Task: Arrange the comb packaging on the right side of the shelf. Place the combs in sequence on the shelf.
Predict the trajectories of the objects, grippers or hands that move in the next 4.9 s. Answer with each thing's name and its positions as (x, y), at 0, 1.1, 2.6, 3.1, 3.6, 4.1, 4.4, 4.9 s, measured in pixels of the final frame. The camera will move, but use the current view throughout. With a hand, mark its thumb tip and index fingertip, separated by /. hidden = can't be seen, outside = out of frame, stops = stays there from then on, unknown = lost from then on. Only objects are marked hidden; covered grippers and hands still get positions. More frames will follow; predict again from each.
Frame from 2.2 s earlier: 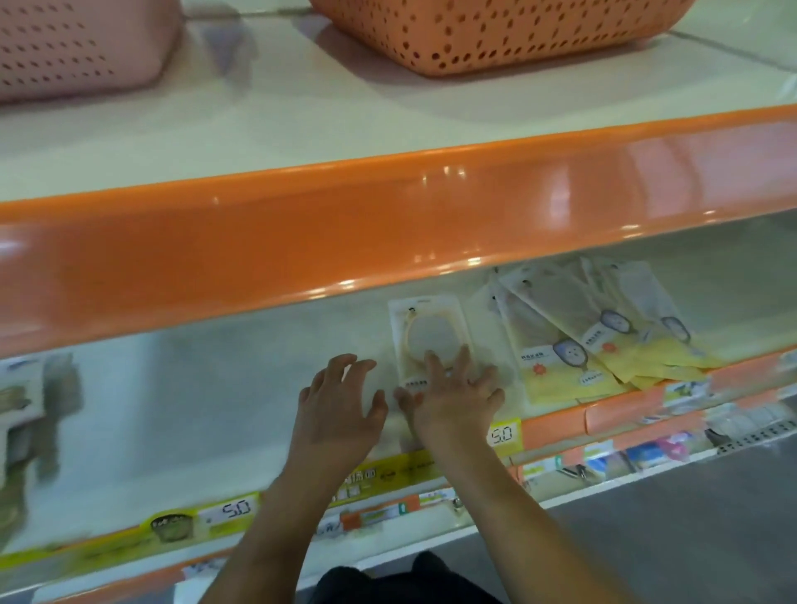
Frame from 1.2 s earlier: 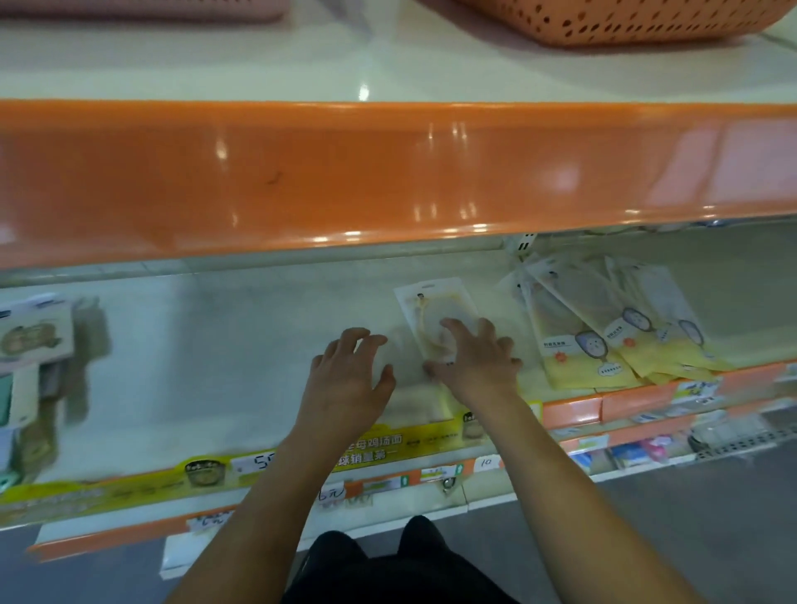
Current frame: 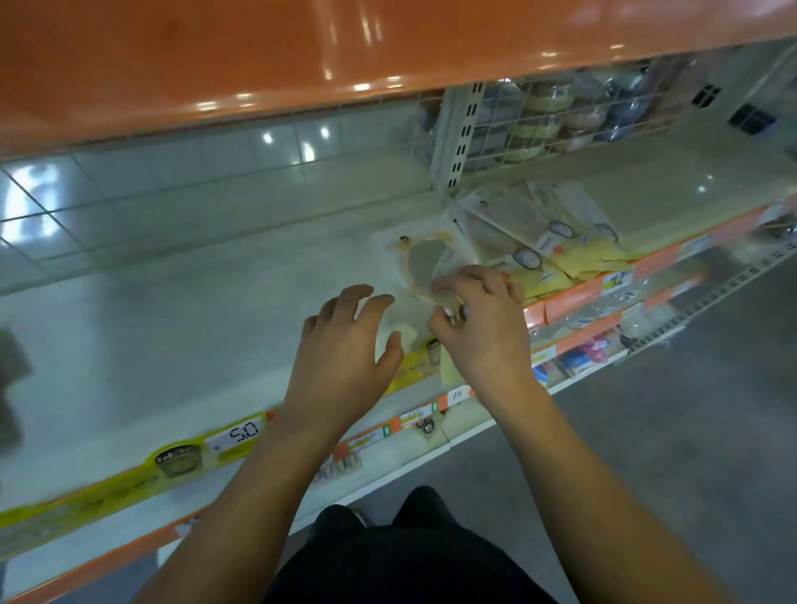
white and yellow mirror pouch: (441, 289) (677, 372) (496, 240) (505, 238) (512, 242) (512, 242) (512, 242) hidden
left hand: (393, 334)/(385, 303) (671, 409)/(651, 371) (494, 263)/(477, 240) (505, 269)/(482, 252) (490, 321)/(454, 313) (435, 379)/(397, 371) (352, 452)/(310, 443) outside
right hand: (438, 313)/(435, 290) (695, 395)/(691, 372) (497, 254)/(496, 232) (506, 258)/(499, 233) (489, 295)/(469, 276) (439, 341)/(418, 324) (360, 405)/(336, 386) outside

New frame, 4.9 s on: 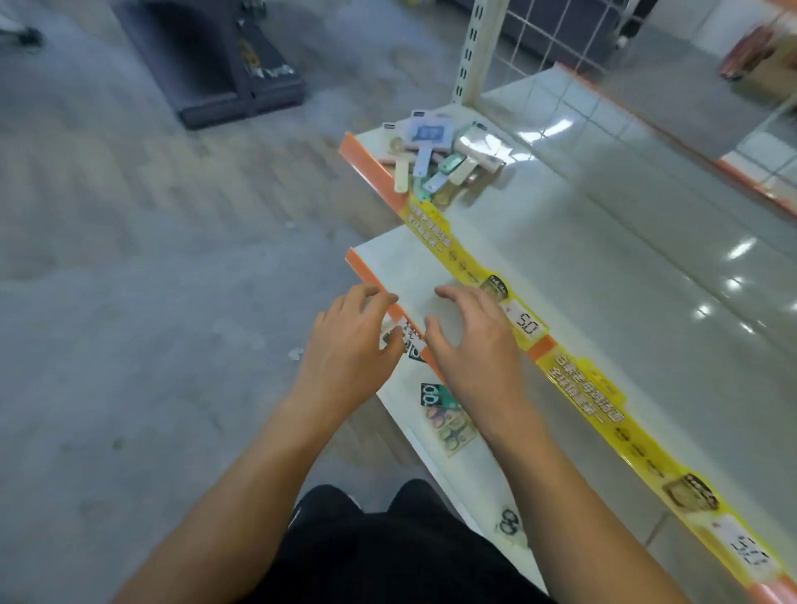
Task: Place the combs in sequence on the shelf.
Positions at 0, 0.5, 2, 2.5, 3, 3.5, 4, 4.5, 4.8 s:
blue square paddle comb: (427, 136) (427, 136) (428, 129) (427, 137) (417, 130) (408, 128) (436, 122) (497, 190) (540, 230)
left hand: (397, 329)/(391, 303) (337, 311)/(327, 289) (405, 137)/(404, 131) (390, 113)/(396, 113) (386, 121)/(390, 111) (369, 109)/(375, 108) (388, 112)/(398, 115) (447, 175)/(464, 165) (487, 214)/(502, 201)
right hand: (432, 318)/(438, 292) (372, 291)/(374, 266) (429, 138)/(438, 129) (409, 134)/(428, 124) (397, 126)/(419, 117) (385, 129)/(403, 122) (408, 127)/(433, 119) (469, 191)/(497, 188) (511, 232)/(541, 230)

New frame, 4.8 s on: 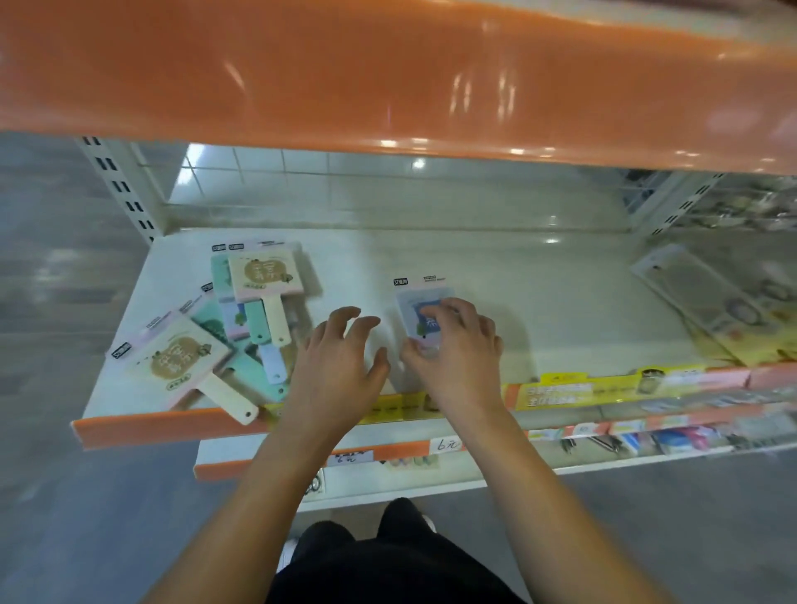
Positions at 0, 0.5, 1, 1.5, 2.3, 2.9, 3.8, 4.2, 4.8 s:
blue square paddle comb: (428, 319) (470, 302) (453, 298) (454, 295) (460, 302) (465, 312) stops
left hand: (380, 352)/(371, 324) (445, 344)/(428, 319) (422, 332)/(412, 303) (429, 324)/(429, 295) (450, 332)/(455, 313) (458, 347)/(464, 320) (261, 361)/(245, 325) (225, 351)/(210, 324) (210, 348)/(197, 316)
right hand: (412, 344)/(425, 315) (462, 319)/(468, 296) (438, 308)/(452, 290) (451, 300)/(454, 287) (489, 316)/(474, 301) (490, 327)/(482, 317) (288, 304)/(297, 277) (241, 302)/(259, 268) (234, 298)/(251, 269)

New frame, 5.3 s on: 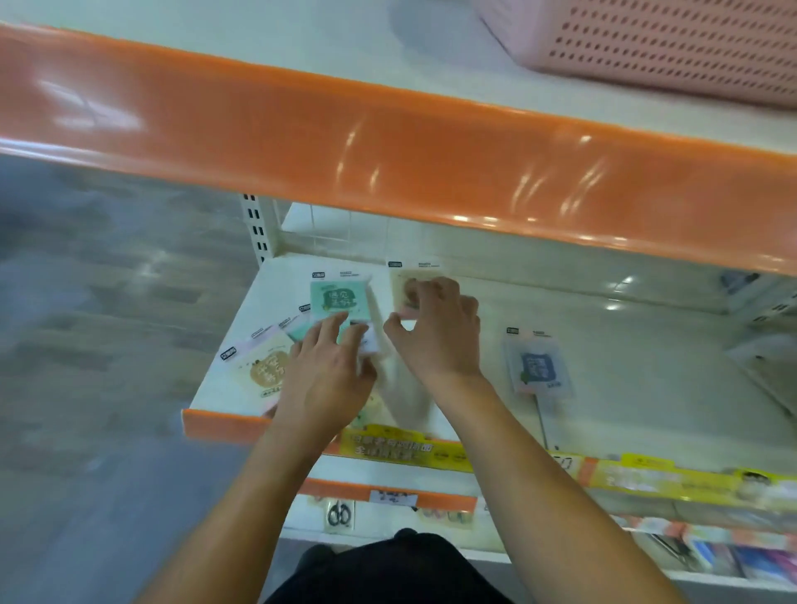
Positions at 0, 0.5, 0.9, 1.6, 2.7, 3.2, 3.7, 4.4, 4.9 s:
blue square paddle comb: (538, 371) (538, 371) (538, 371) (539, 367) (544, 368) (562, 372) stops
cream square paddle comb: (417, 295) (469, 338) (468, 352) (465, 354) (484, 360) (501, 364) (515, 366) (509, 364) (509, 364)
left hand: (366, 362)/(360, 325) (421, 366)/(417, 334) (430, 379)/(429, 348) (496, 366)/(492, 361) (522, 375)/(511, 378) (539, 383)/(531, 377) (550, 401)/(539, 384) (371, 392)/(350, 359) (292, 358)/(283, 321)
right hand: (397, 313)/(411, 294) (447, 355)/(465, 334) (454, 364)/(468, 347) (537, 367)/(527, 353) (544, 373)/(535, 354) (560, 375)/(555, 357) (562, 376)/(557, 357) (408, 364)/(411, 334) (324, 318)/(343, 294)

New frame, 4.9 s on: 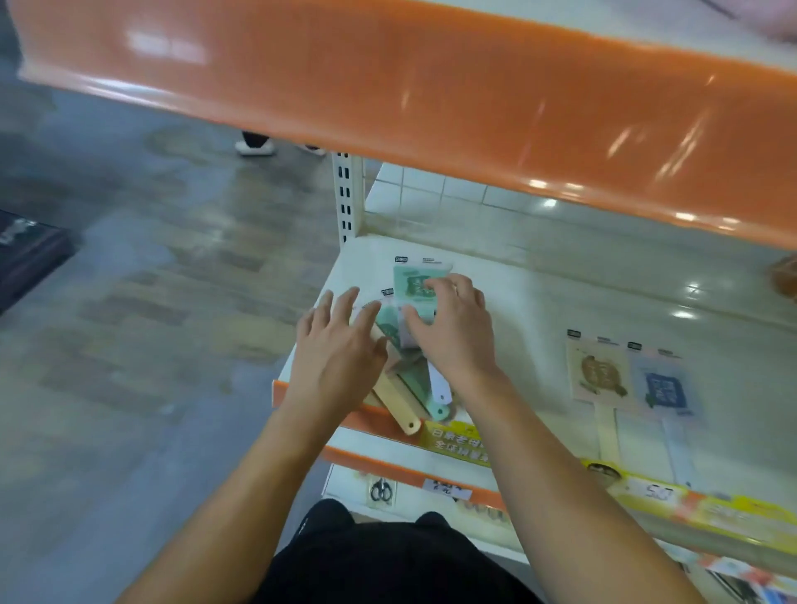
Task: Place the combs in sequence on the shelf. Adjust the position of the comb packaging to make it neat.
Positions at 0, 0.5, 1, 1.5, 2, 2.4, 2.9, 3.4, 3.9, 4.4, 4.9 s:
blue square paddle comb: (665, 394) (665, 394) (665, 394) (665, 394) (665, 394) (665, 394) (658, 389) (660, 390) (661, 393) (630, 387) (636, 385)
cream square paddle comb: (600, 375) (600, 375) (600, 375) (600, 375) (600, 375) (600, 375) (600, 375) (601, 376) (600, 377) (567, 369) (574, 371)
green square paddle comb: (422, 288) (422, 289) (447, 281) (524, 331) (522, 350) (529, 350) (520, 350) (531, 356) (534, 359) (504, 351) (516, 352)
left hand: (377, 343)/(370, 305) (370, 333)/(366, 294) (378, 312)/(374, 280) (450, 334)/(451, 302) (485, 358)/(484, 329) (549, 369)/(546, 339) (597, 397)/(577, 360) (619, 411)/(591, 368) (627, 412)/(589, 370) (579, 400)/(551, 365) (603, 409)/(569, 368)
right hand: (410, 306)/(429, 282) (392, 301)/(415, 283) (424, 300)/(443, 283) (500, 345)/(519, 332) (490, 375)/(516, 362) (574, 362)/(581, 346) (619, 389)/(619, 369) (623, 394)/(623, 371) (625, 395)/(623, 370) (591, 388)/(592, 363) (598, 390)/(600, 365)

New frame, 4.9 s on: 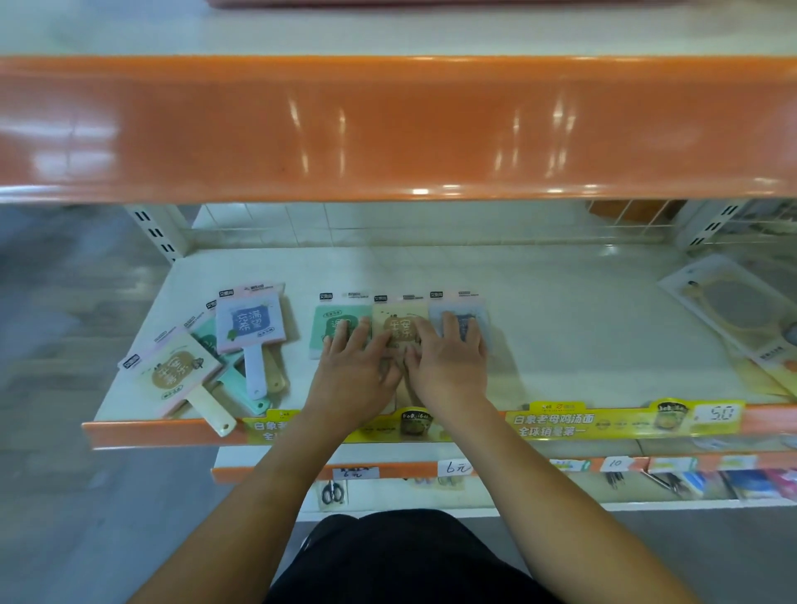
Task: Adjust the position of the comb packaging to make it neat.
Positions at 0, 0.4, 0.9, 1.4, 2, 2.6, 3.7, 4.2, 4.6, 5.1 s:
blue square paddle comb: (250, 321) (250, 321) (250, 321) (250, 321) (250, 321) (251, 316) (370, 325) (448, 319) (464, 327) (464, 324)
left hand: (397, 359)/(385, 329) (393, 357)/(384, 325) (289, 362)/(277, 338) (201, 371)/(190, 348) (182, 361)/(183, 335) (188, 358)/(185, 332) (315, 347)/(318, 316) (406, 346)/(406, 314) (426, 356)/(420, 329) (425, 354)/(424, 328)
right hand: (410, 342)/(416, 318) (411, 344)/(419, 322) (321, 344)/(332, 318) (234, 352)/(253, 329) (213, 350)/(233, 319) (211, 341)/(232, 319) (336, 344)/(359, 330) (432, 338)/(441, 325) (448, 350)/(461, 330) (446, 343)/(459, 327)

